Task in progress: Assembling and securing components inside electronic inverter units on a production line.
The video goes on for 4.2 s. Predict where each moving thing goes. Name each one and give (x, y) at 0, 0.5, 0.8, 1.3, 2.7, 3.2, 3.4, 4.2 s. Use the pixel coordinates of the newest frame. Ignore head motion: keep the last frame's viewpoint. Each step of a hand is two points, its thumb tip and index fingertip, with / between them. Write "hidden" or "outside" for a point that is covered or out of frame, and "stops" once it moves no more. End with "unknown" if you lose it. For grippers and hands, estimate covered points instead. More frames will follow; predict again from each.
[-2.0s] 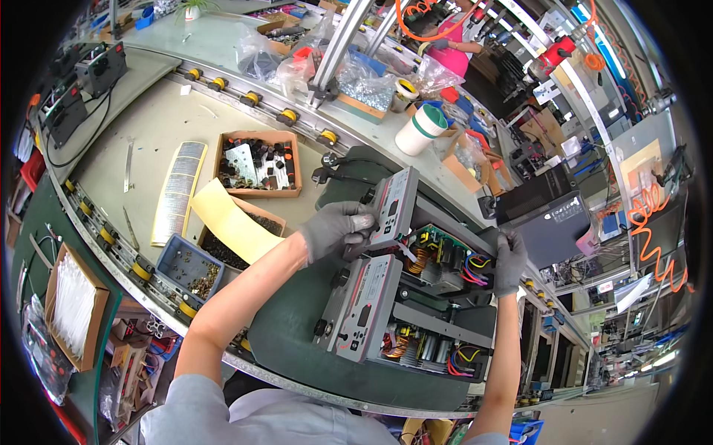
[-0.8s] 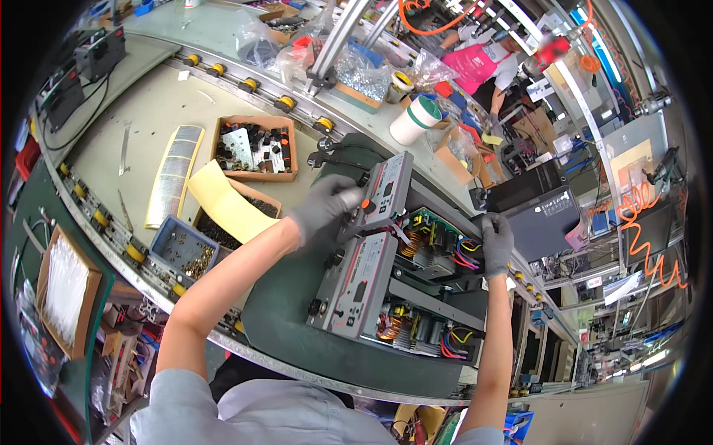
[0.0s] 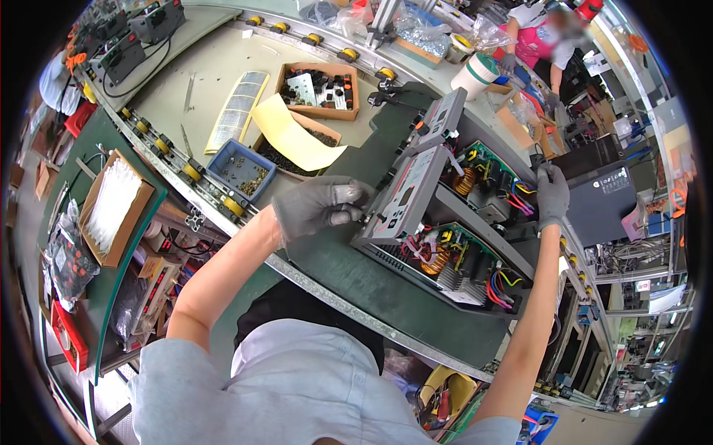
white barcode label strip: hidden hidden hidden hidden (484, 308) (541, 267) (544, 228) (521, 196)
left hand: (357, 189)/(371, 194) (377, 203)/(385, 213) (386, 204)/(387, 216) (389, 212)/(385, 221) (282, 109)/(275, 86) (521, 160)/(524, 132) (543, 194)/(556, 168) (511, 149)/(509, 140)
right hand: (543, 168)/(545, 167) (544, 171)/(546, 168) (546, 173)/(547, 170) (546, 172)/(546, 171) (472, 315)/(471, 305) (543, 253)/(545, 239) (545, 198)/(549, 179) (521, 151)/(519, 143)

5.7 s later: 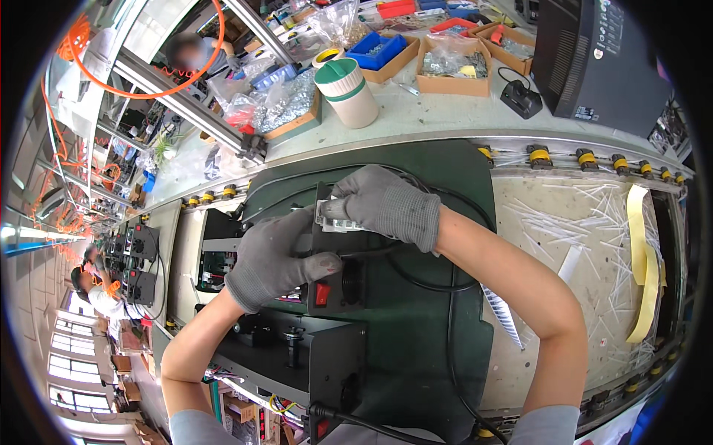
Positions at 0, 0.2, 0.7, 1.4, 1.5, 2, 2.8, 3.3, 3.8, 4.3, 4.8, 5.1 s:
white barcode label strip: (348, 226) (351, 225) (375, 317) (366, 347) (367, 360) (353, 367) (430, 316) (535, 435) (517, 426) (512, 437) (514, 434) (518, 432)
left hand: (344, 270)/(326, 213) (346, 268)/(323, 216) (351, 308)/(336, 289) (312, 345)/(301, 327) (314, 373)/(300, 339) (327, 409)/(312, 341) (327, 404)/(305, 338) outside/(543, 437) (513, 427)/(531, 419) (503, 439)/(533, 419) (522, 429)/(530, 422) (520, 426)/(532, 419)
right hand: (322, 215)/(338, 215) (325, 214)/(341, 212) (344, 298)/(349, 283) (343, 332)/(342, 331) (340, 347)/(343, 347) (330, 360)/(336, 359) (329, 356)/(343, 346) (557, 428)/(565, 414) outside unknown

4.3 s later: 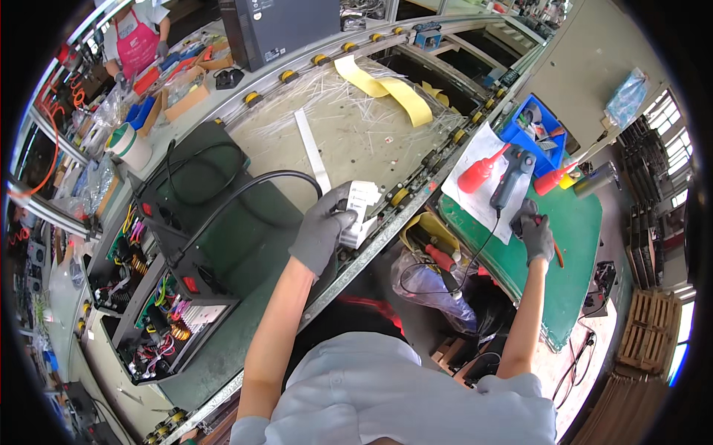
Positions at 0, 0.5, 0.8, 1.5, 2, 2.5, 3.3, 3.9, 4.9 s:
white barcode label strip: (360, 214) (364, 215) (365, 211) (365, 214) (367, 215) (373, 209) (357, 216) (354, 218) (346, 218)
black handheld barcode scanner: (530, 219) (544, 212) (583, 223) (424, 256) (422, 226) (428, 224) (436, 236) (388, 260) (372, 231)
left hand: (352, 218)/(356, 190) (359, 204)/(362, 198) (356, 204)/(360, 194) (354, 213)/(360, 188) (359, 221)/(355, 196) (360, 218)/(361, 217) (351, 212)/(350, 208) (351, 218)/(346, 215) (334, 230)/(332, 226)
right hand: (527, 217)/(545, 216) (543, 212)/(551, 219) (589, 220)/(584, 214) (424, 244)/(390, 246) (417, 221)/(390, 210) (416, 221)/(396, 205) (437, 221)/(408, 234) (390, 239)/(367, 258) (392, 215)/(372, 217)

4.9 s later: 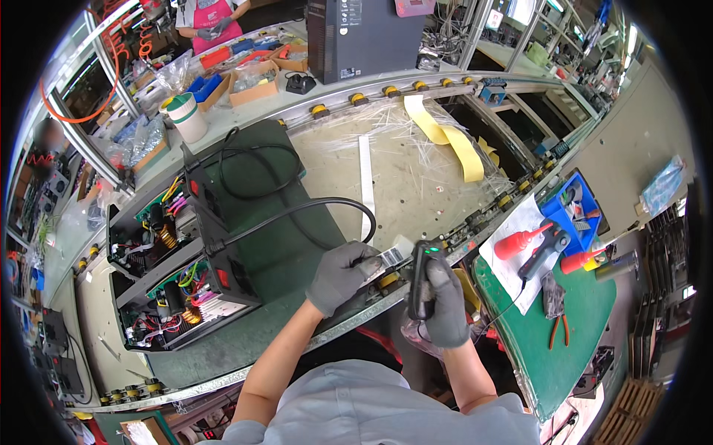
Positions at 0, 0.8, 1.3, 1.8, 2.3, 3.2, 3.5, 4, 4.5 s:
white barcode label strip: (390, 257) (390, 254) (391, 260) (392, 256) (393, 258) (395, 257) (396, 259) (393, 273) (393, 260)
black handheld barcode scanner: (421, 279) (402, 314) (415, 295) (409, 319) (401, 319) (407, 320) (401, 323) (417, 296) (408, 324)
right hand: (437, 267)/(416, 263) (414, 291)/(391, 299) (426, 281)/(404, 275) (427, 295)/(402, 299) (413, 297)/(388, 304) (423, 298)/(401, 301) (411, 301)/(388, 310) (427, 282)/(407, 277) (425, 299)/(401, 304)

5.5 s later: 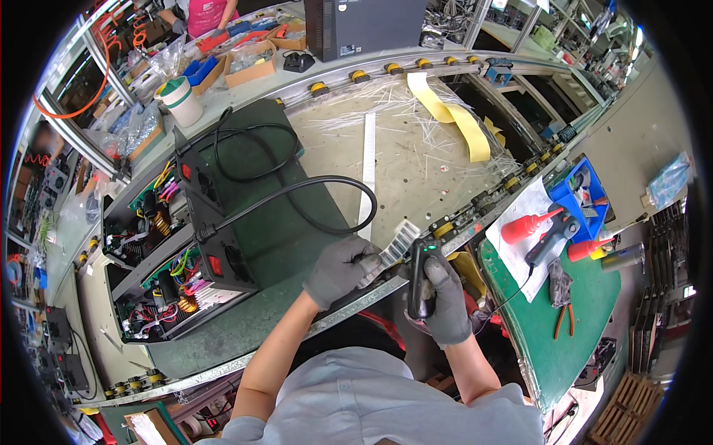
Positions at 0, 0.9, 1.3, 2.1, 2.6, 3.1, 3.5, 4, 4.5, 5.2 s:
white barcode label strip: (398, 245) (396, 241) (386, 254) (398, 257) (398, 250) (395, 254) (391, 254) (391, 248) stops
black handheld barcode scanner: (421, 278) (413, 307) (415, 296) (422, 283) (410, 314) (418, 297) (421, 288) (406, 312) stops
right hand: (436, 264)/(417, 256) (421, 286)/(400, 292) (429, 281)/(404, 271) (436, 267)/(414, 263) (418, 290)/(397, 298) (430, 282)/(407, 277) (434, 276)/(412, 270) (413, 290)/(391, 299) (408, 288)/(385, 302) (416, 290)/(394, 299)

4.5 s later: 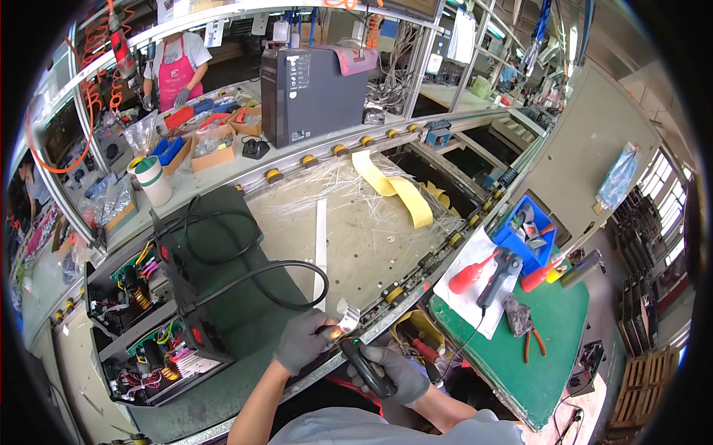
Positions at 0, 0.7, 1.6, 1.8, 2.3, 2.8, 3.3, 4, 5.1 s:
white barcode label strip: (349, 318) (345, 316) (339, 323) (344, 328) (341, 327) (341, 325) (342, 335) (342, 335) (342, 326)
black handheld barcode scanner: (367, 367) (370, 367) (373, 358) (368, 339) (379, 360) (365, 372) (366, 348) (364, 344) (382, 352)
left hand: (337, 333)/(335, 327) (336, 330)/(336, 323) (330, 333)/(330, 326) (333, 340)/(335, 333) (330, 339)/(332, 330) (334, 339)/(332, 331) (333, 345)/(333, 336) (329, 346)/(331, 337) (314, 340)/(316, 334)
right hand: (367, 346)/(349, 361) (372, 346)/(355, 357) (377, 343)/(359, 348) (377, 323)/(362, 326) (384, 341)/(367, 348) (366, 349)/(352, 365) (374, 334)/(357, 334) (374, 325)/(355, 331) (392, 337)/(373, 334)

